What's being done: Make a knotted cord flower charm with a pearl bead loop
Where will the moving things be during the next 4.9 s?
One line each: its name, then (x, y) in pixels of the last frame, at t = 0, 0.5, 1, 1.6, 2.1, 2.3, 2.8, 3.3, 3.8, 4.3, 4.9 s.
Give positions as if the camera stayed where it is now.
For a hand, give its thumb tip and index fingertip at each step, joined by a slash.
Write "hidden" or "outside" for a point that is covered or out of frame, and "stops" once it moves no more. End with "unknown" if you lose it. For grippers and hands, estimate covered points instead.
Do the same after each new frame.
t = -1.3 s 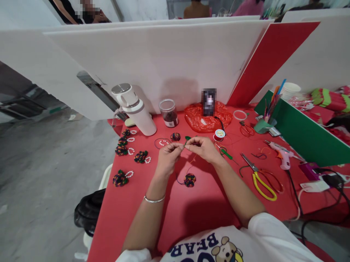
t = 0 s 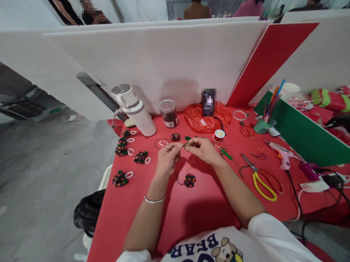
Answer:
left hand: (184, 144)/(181, 147) (182, 144)/(180, 146) (189, 149)/(186, 152) (186, 148)/(185, 150) (184, 146)/(182, 149) (185, 146)/(183, 149) (187, 148)/(186, 146) (187, 147)/(187, 147) (187, 146)/(185, 147) (182, 143)/(180, 146) (189, 147)/(187, 151)
right hand: (185, 148)/(186, 149) (184, 152)/(184, 152) (186, 145)/(188, 149) (187, 146)/(187, 148) (190, 143)/(190, 145) (188, 146)/(185, 144) (189, 145)/(187, 144) (187, 145)/(188, 143) (187, 145)/(187, 143) (186, 145)/(185, 142) (188, 141)/(186, 137)

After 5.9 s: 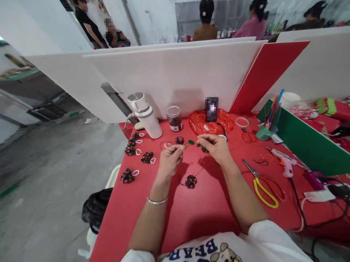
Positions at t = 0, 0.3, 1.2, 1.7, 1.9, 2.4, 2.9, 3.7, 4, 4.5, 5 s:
dark multicolored knotted cord flower with loose cord ends: (191, 181) (194, 184) (193, 188) (189, 188) (190, 187) (191, 187) stops
left hand: (186, 147)/(184, 150) (192, 151)/(189, 153) (196, 163)/(194, 166) (187, 163)/(184, 165) (190, 165)/(189, 166) (193, 164)/(191, 167) (194, 165)/(193, 168) (196, 163)/(194, 167) (196, 163)/(195, 168) (197, 166)/(196, 173) (195, 165)/(194, 168)
right hand: (198, 141)/(197, 141) (201, 151)/(200, 155) (194, 159)/(193, 163) (192, 168)/(198, 171) (190, 167)/(199, 166) (192, 162)/(203, 162) stops

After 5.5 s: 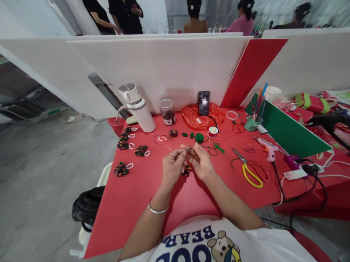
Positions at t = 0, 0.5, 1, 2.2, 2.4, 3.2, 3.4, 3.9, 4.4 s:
left hand: (188, 150)/(187, 153) (188, 150)/(188, 152) (191, 151)/(188, 152) (191, 152)/(187, 154) (192, 153)/(187, 154) (194, 154)/(190, 154) (193, 154)/(191, 155) (193, 155)/(192, 153) (189, 155)/(193, 153)
right hand: (194, 144)/(195, 150) (188, 148)/(197, 150) stops

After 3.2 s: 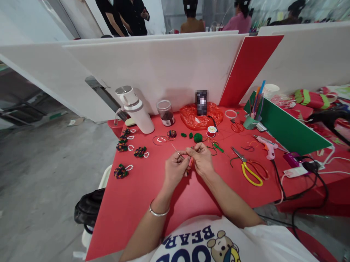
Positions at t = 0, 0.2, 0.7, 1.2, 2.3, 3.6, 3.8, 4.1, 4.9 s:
right hand: (186, 149)/(197, 151) (186, 149)/(196, 150) (188, 148)/(197, 151) (186, 149)/(196, 152) (191, 147)/(200, 148) (189, 148)/(195, 148) (188, 149)/(193, 147) (187, 150)/(191, 146) (188, 153)/(190, 159)

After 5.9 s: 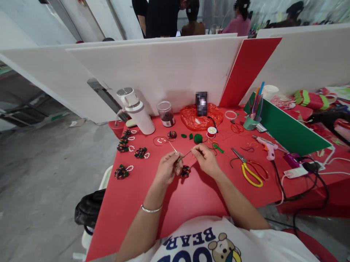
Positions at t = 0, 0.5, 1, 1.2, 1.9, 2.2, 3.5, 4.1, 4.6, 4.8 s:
left hand: (181, 152)/(182, 156) (180, 150)/(181, 152) (184, 151)/(182, 157) (183, 151)/(181, 155) (183, 154)/(180, 158) (185, 153)/(183, 156) (188, 161)/(189, 166) (187, 159)/(187, 162) unknown

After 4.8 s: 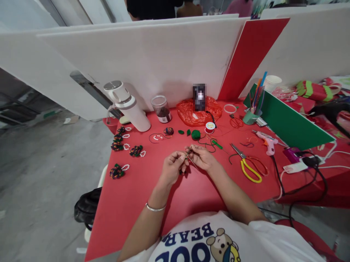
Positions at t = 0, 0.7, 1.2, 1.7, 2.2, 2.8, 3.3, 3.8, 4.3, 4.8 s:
right hand: (188, 146)/(189, 147) (190, 146)/(190, 150) (191, 147)/(191, 151) (191, 147)/(193, 152) (191, 149)/(191, 153) (191, 147)/(190, 152) (193, 148)/(191, 152) (191, 149)/(191, 153) (191, 148)/(189, 152) (188, 151)/(186, 154)

